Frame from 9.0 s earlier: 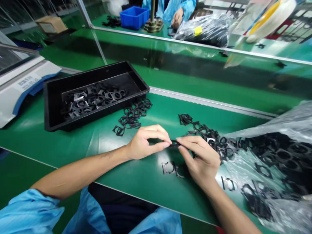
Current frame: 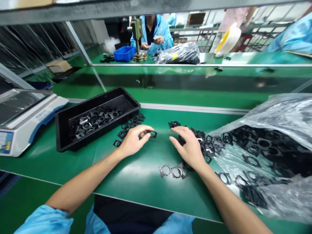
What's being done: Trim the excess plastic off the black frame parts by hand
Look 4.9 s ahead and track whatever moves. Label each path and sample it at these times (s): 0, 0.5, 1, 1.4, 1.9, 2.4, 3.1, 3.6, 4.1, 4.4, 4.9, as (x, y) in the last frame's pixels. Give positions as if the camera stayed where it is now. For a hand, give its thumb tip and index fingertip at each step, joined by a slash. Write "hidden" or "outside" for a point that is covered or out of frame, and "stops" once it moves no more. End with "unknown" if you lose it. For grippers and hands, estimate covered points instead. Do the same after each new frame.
black plastic frame part: (151, 134) (115, 112) hidden hidden hidden hidden hidden hidden hidden hidden hidden
black plastic frame part: hidden (171, 132) (163, 140) (162, 142) (163, 143) (162, 152) (161, 149) (160, 149) (161, 147) (163, 143) (160, 142)
black plastic ring frame: hidden hidden hidden (151, 137) (158, 143) (160, 151) (160, 149) (158, 148) (159, 146) (151, 139) (156, 142)
left hand: (149, 133)/(153, 131) (113, 115)/(116, 111) (135, 135)/(137, 135) (157, 138)/(160, 134) (160, 147)/(158, 147) (161, 151)/(160, 150) (162, 153)/(158, 150) (160, 149)/(150, 151) (157, 146)/(153, 144) (156, 142)/(154, 135) (159, 144)/(160, 138)
right hand: (170, 136)/(168, 130) (175, 134)/(171, 133) (165, 142)/(159, 136) (164, 143)/(160, 135) (161, 144)/(162, 143) (162, 149)/(161, 154) (161, 148)/(164, 150) (160, 150)/(163, 151) (163, 145)/(162, 149) (164, 142)/(166, 146) (160, 141)/(162, 145)

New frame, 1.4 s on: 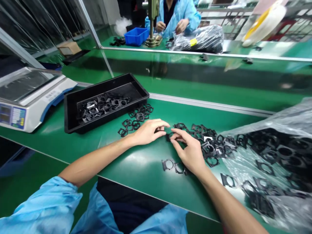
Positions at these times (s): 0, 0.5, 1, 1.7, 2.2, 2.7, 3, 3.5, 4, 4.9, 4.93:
black plastic frame part: (170, 136) (171, 138) (169, 147) (169, 144) (167, 144) (168, 142) (171, 138) (168, 137) (167, 138) stops
black plastic ring frame: (158, 130) (166, 137) (166, 146) (167, 143) (165, 143) (167, 141) (158, 132) (164, 136) (165, 138) (167, 139) (167, 140)
left hand: (164, 132)/(168, 129) (167, 142)/(165, 141) (168, 146)/(166, 145) (169, 148)/(164, 144) (168, 144)/(156, 144) (164, 140)/(159, 137) (163, 136)/(162, 129) (166, 138)/(168, 133) (166, 141)/(169, 135) (167, 142)/(168, 140) (167, 142)/(168, 141)
right hand: (173, 138)/(168, 129) (170, 139)/(170, 138) (170, 144)/(167, 148) (170, 143)/(172, 145) (167, 145)/(170, 147) (172, 141)/(169, 144) (173, 137)/(173, 142) (169, 136)/(170, 140) stops

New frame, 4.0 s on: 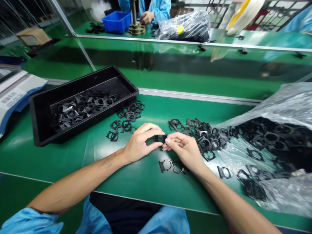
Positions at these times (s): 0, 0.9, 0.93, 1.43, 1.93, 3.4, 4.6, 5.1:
black plastic frame part: (163, 138) (164, 140) (165, 140) (164, 141) (166, 140) (163, 146) (165, 148) (167, 144)
black plastic ring frame: (160, 138) (163, 140) (163, 140) (163, 141) (165, 140) (162, 145) (164, 148) (166, 144)
left hand: (162, 141)/(165, 135) (163, 142)/(164, 140) (163, 143)/(164, 141) (164, 143)/(162, 143) (163, 142)/(164, 143) (162, 144)/(156, 139) (162, 143)/(161, 144) (158, 140)/(165, 141)
right hand: (164, 138)/(165, 141) (164, 139)/(165, 141) (164, 139)/(165, 141) (163, 142)/(166, 143) (166, 139)/(168, 142) (164, 148)/(165, 151) (165, 146)/(168, 155) (170, 136)/(169, 145)

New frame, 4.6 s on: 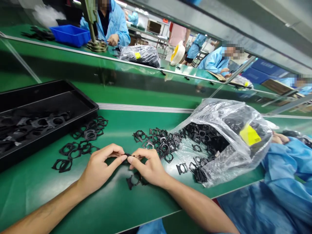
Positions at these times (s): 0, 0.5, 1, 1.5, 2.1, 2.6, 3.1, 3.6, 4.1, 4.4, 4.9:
black plastic frame part: (127, 157) (129, 153) (125, 149) (126, 149) (126, 149) (126, 148) (125, 148) (127, 150) (125, 148) stops
black plastic ring frame: (127, 157) (127, 153) (125, 149) (125, 149) (125, 149) (126, 148) (125, 148) (127, 150) (125, 148) stops
left hand: (124, 153)/(124, 154) (120, 151)/(127, 150) (121, 147)/(123, 147) (121, 147)/(122, 150) (121, 147)/(123, 149) (122, 147)/(122, 148) (124, 147)/(122, 146) (126, 154)/(124, 150) (125, 146)/(120, 147) (125, 149)/(125, 144) (126, 151)/(121, 148)
right hand: (126, 156)/(131, 163) (131, 145)/(132, 153) (131, 148)/(127, 150) (131, 148)/(129, 149) (131, 148)/(129, 151) (127, 148)/(130, 148) (124, 148)/(127, 148) (125, 148)/(130, 149) (125, 146)/(130, 146) (124, 149)/(127, 151) (122, 151)/(125, 146)

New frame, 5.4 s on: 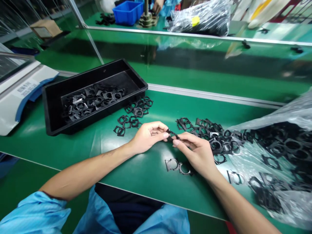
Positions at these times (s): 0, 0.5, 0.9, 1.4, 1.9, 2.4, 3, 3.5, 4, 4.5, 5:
left hand: (173, 135)/(168, 133) (174, 136)/(168, 134) (173, 137)/(171, 134) (173, 141)/(170, 138) (174, 145)/(171, 141) (174, 148)/(170, 141) (173, 137)/(169, 134) (172, 135)/(169, 132) (171, 136)/(167, 133) (171, 136)/(166, 132) (169, 136)/(168, 135)
right hand: (171, 140)/(172, 141) (175, 138)/(172, 140) (174, 139)/(173, 142) (175, 139)/(175, 145) (175, 141)/(175, 146) (173, 139)/(173, 145) (173, 138)/(173, 143) (175, 137)/(175, 135) (175, 138)/(174, 134) (172, 145)/(171, 135) (175, 137)/(174, 137)

